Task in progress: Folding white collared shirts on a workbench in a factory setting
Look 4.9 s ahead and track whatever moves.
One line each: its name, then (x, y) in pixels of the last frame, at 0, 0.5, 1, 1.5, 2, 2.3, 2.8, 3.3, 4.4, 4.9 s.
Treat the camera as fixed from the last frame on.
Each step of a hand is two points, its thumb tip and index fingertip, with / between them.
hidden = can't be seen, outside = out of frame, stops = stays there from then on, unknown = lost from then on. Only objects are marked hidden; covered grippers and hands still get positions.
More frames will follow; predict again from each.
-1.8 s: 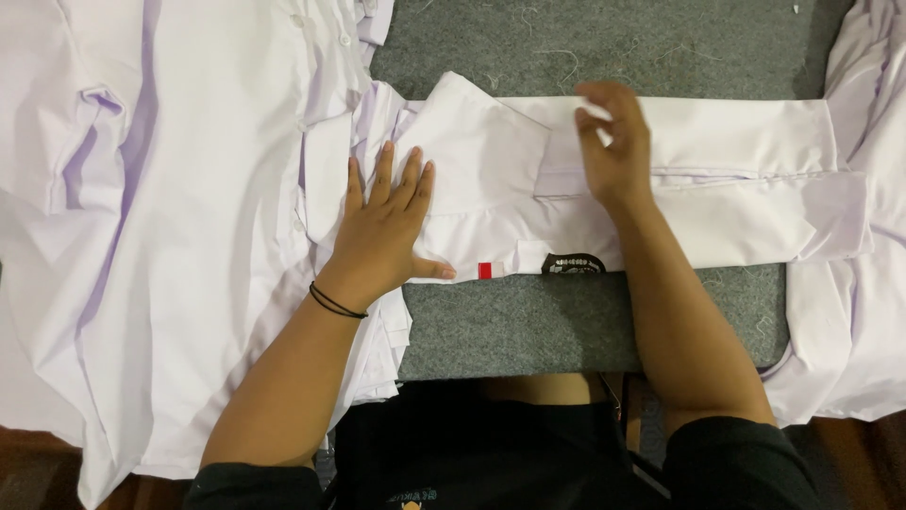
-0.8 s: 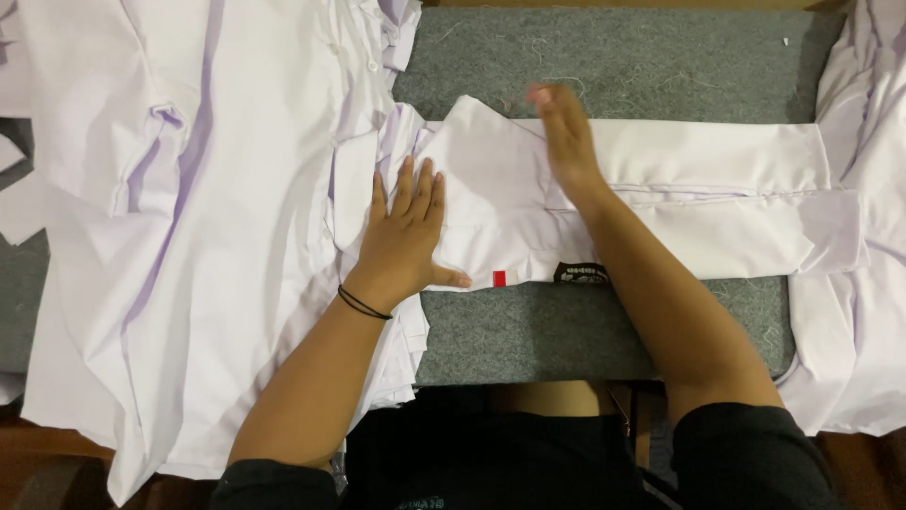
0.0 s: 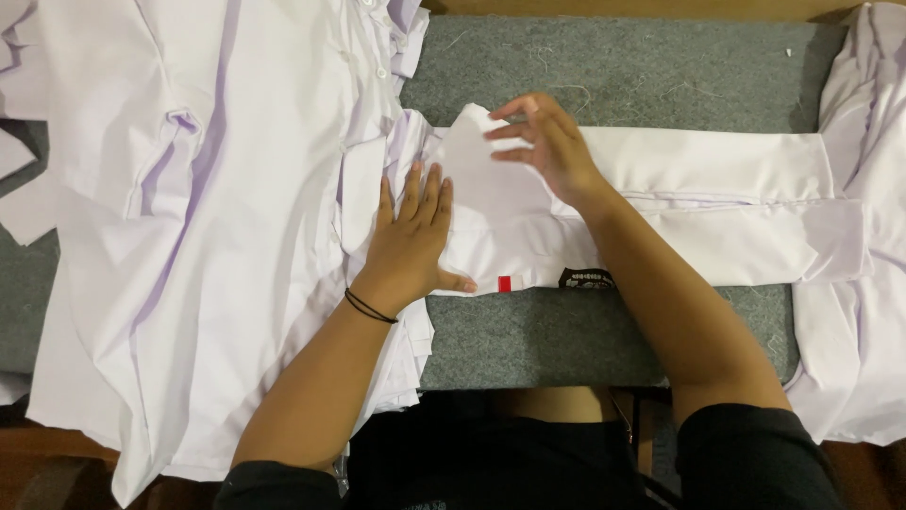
white collared shirt with black badge and red flag patch: (566, 213) (566, 213) (566, 213) (566, 213) (566, 213) (566, 213) (641, 217) (704, 231) (674, 238) (650, 236)
left hand: (477, 291)/(446, 182) (478, 291)/(445, 182) (475, 292)/(443, 184) (475, 291)/(445, 183) (484, 282)/(449, 187) (484, 253)/(457, 189) (523, 264)/(504, 202) (548, 259)/(527, 199) (416, 121)/(433, 105) (406, 160)/(418, 162)
right hand: (528, 105)/(506, 115) (500, 78)/(496, 73) (465, 108)/(467, 106) (469, 84)/(460, 88) (502, 140)/(504, 124) (637, 188)/(646, 172) (822, 189)/(846, 198) (891, 191)/(899, 200) (879, 216)/(905, 223) (530, 311)/(516, 289)

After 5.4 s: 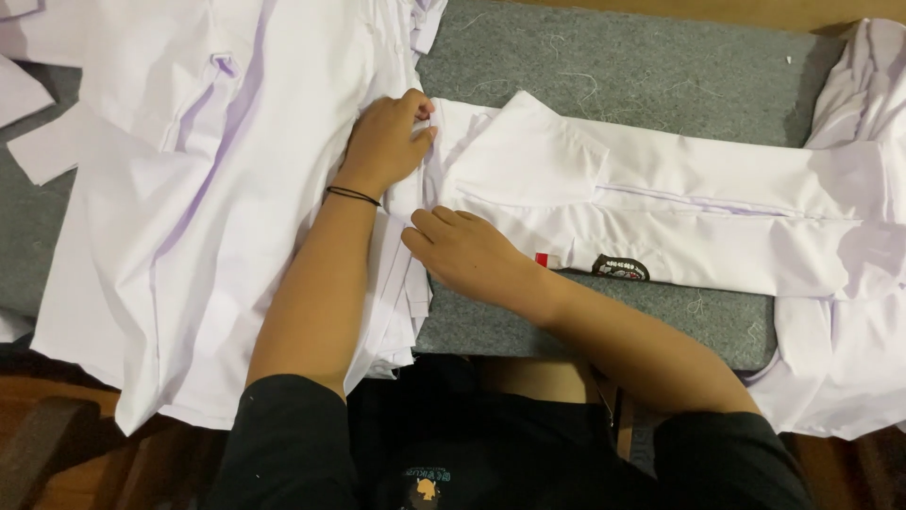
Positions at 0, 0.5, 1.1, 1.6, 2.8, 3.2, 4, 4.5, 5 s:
white collared shirt with black badge and red flag patch: (616, 203) (616, 201) (646, 198) (696, 194) (667, 180) (689, 187) (678, 198) (711, 200) (801, 194)
left hand: (430, 130)/(427, 114) (420, 133)/(426, 115) (447, 123)/(452, 110) (492, 164)/(492, 114) (533, 183)/(538, 164) (529, 202)/(535, 158) (531, 200)/(537, 156) (657, 231)/(665, 178) (853, 227)/(809, 210)
right hand: (444, 241)/(431, 250) (435, 256)/(414, 269) (477, 224)/(467, 216) (581, 173)/(599, 144) (544, 196)/(541, 155) (572, 204)/(571, 161) (828, 203)/(849, 173) (896, 198)/(896, 203) outside/(890, 197)

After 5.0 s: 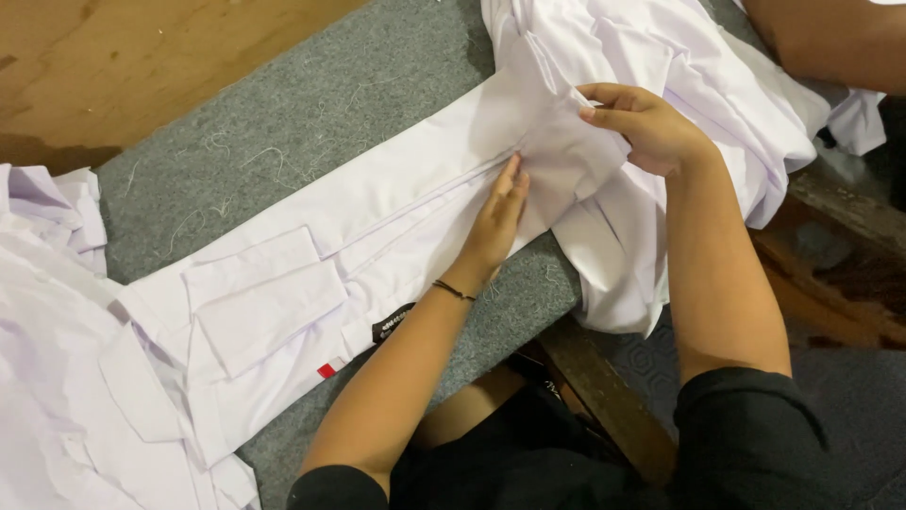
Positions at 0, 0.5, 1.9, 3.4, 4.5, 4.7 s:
white collared shirt with black badge and red flag patch: (382, 248) (354, 262) (368, 254) (362, 258) (319, 284) (314, 284)
left hand: (524, 174)/(515, 153) (506, 194)/(447, 147) (561, 249)/(559, 197) (557, 253)/(553, 198) (433, 162)/(417, 148) (405, 175)/(357, 126)
right hand: (583, 113)/(561, 100) (521, 183)/(490, 164) (600, 126)/(632, 136) (561, 90)/(580, 79) (425, 247)/(437, 210) (453, 247)/(444, 218)

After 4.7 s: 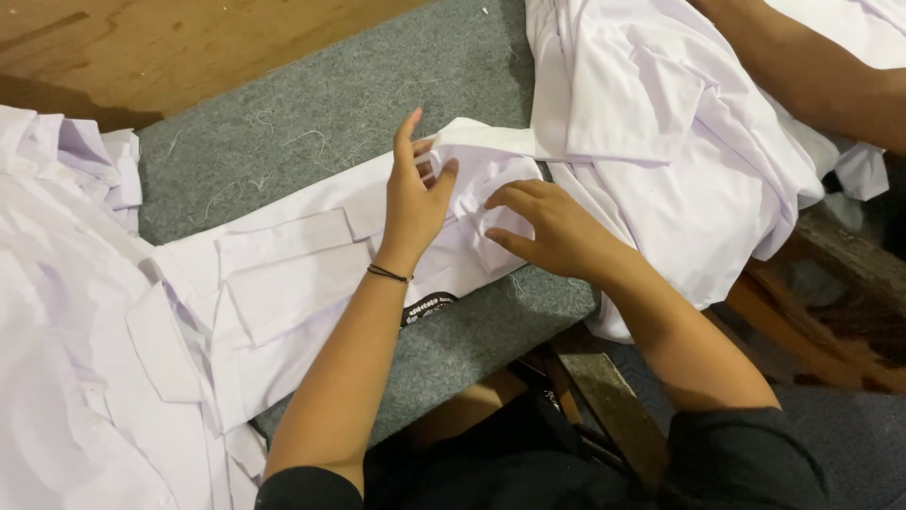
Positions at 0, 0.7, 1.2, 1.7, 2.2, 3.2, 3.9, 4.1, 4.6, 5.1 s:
white collared shirt with black badge and red flag patch: (354, 258) (377, 265) (389, 253) (342, 243) (353, 226) (351, 250) stops
left hand: (451, 165)/(413, 113) (409, 166)/(426, 162) (478, 124)/(442, 144) (508, 99)/(473, 105) (526, 161)/(524, 128) (450, 167)/(473, 152) (489, 205)/(496, 166) (495, 198)/(486, 180) (455, 202)/(443, 205) (462, 200)/(452, 171)
right hand: (492, 236)/(486, 208) (530, 259)/(508, 243) (551, 252)/(532, 219) (579, 228)/(554, 215) (562, 235)/(547, 221) (523, 177)/(517, 161) (531, 177)/(532, 159) (532, 173)/(536, 160) (512, 142)/(501, 125) (535, 119)/(543, 77)

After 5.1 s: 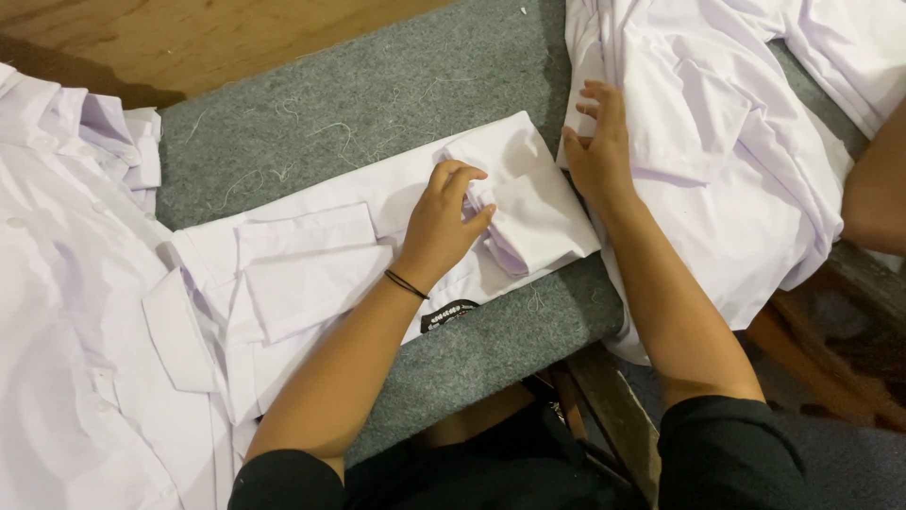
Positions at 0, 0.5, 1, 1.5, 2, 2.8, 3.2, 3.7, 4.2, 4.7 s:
left hand: (491, 210)/(483, 180) (502, 200)/(490, 176) (508, 195)/(505, 171) (515, 271)/(535, 232) (520, 250)/(541, 239) (510, 265)/(521, 258) (512, 271)/(506, 267) (520, 274)/(520, 271) (520, 275)/(512, 284) (505, 254)/(501, 243)
right hand: (571, 131)/(585, 88) (566, 260)/(555, 217) (600, 234)/(561, 219) (571, 239)/(552, 220) (582, 235)/(557, 215) (608, 241)/(581, 220) (484, 198)/(462, 175) (467, 149)/(457, 147) stops

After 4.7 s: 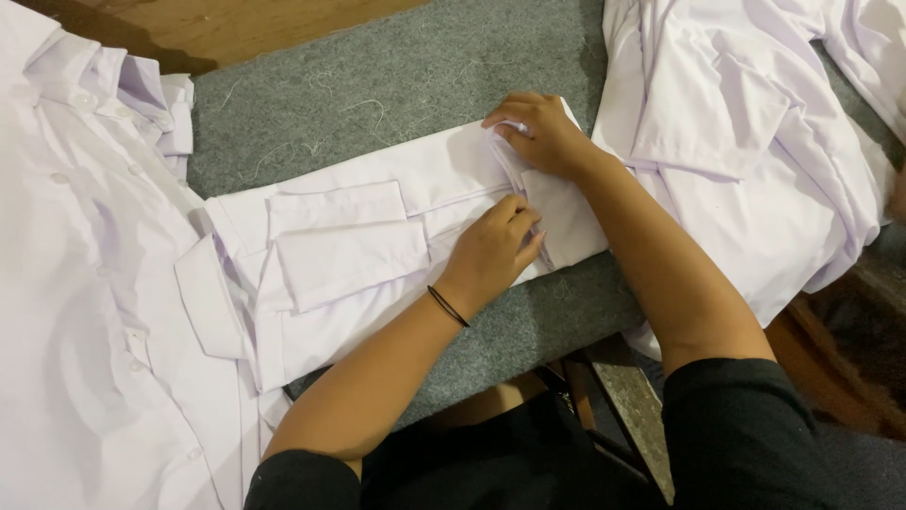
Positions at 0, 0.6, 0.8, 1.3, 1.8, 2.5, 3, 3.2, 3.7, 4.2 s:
white collared shirt with black badge and red flag patch: (403, 229) (406, 232) (407, 230) (411, 236) (336, 274) (297, 267) (291, 282) (307, 274) (317, 272) (312, 269)
left hand: (539, 236)/(536, 225) (542, 243)/(533, 202) (541, 243)/(533, 203) (546, 240)/(536, 194) (331, 206)/(340, 204) (249, 259)/(253, 257) (248, 288)/(250, 239) (288, 271)/(280, 239) (327, 295)/(290, 239) (371, 355)/(394, 316)
right hand: (499, 126)/(487, 130) (526, 173)/(513, 142) (568, 165)/(592, 119) (572, 153)/(580, 129) (346, 261)/(348, 207) (358, 322)/(351, 276) (383, 298)/(358, 273) (425, 289)/(389, 271) (450, 311)/(423, 298) (455, 308)/(435, 289)

